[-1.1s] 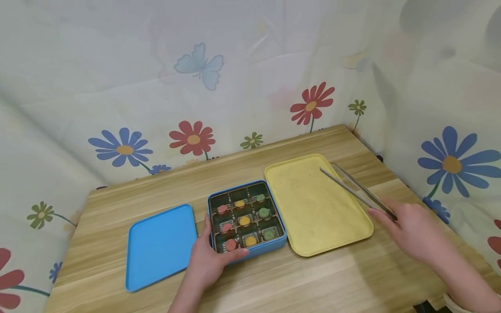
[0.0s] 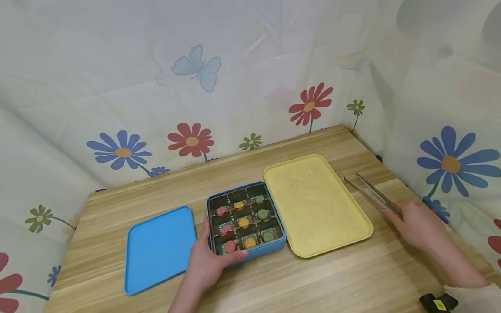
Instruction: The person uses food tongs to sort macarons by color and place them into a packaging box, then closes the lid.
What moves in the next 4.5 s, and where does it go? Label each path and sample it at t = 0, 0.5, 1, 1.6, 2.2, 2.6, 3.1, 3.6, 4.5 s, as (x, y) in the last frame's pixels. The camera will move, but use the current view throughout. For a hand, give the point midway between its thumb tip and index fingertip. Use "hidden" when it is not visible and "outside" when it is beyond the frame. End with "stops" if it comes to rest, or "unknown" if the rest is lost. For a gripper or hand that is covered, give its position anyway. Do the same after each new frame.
metal food tongs: (385, 207) (385, 210) (387, 213) (388, 216) (386, 216) (381, 216) stops
blue square box lid: (160, 249) (160, 249) (160, 249) (160, 249) (160, 249) (160, 249) (160, 249) (159, 248) (167, 225)
left hand: (221, 227) (221, 227) (222, 227) (221, 227) (221, 228) (181, 225) (118, 257) (116, 262) (115, 233)
right hand: (379, 213) (379, 210) (381, 214) (381, 216) (379, 210) (366, 188) (322, 180) (288, 192) (225, 217)

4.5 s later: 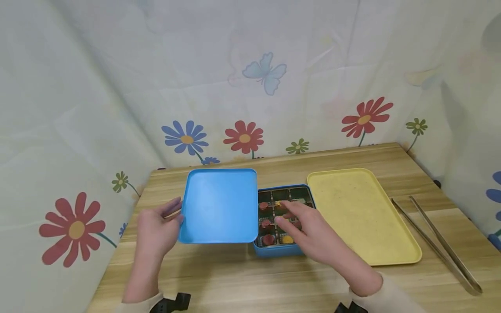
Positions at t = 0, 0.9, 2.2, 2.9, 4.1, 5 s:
blue square box lid: (220, 206) (283, 199) (286, 215) (287, 215) (287, 222) (286, 218)
left hand: (178, 205) (237, 199) (251, 212) (253, 215) (267, 203) (277, 244)
right hand: (271, 208) (320, 203) (306, 199) (308, 212) (289, 201) (295, 236)

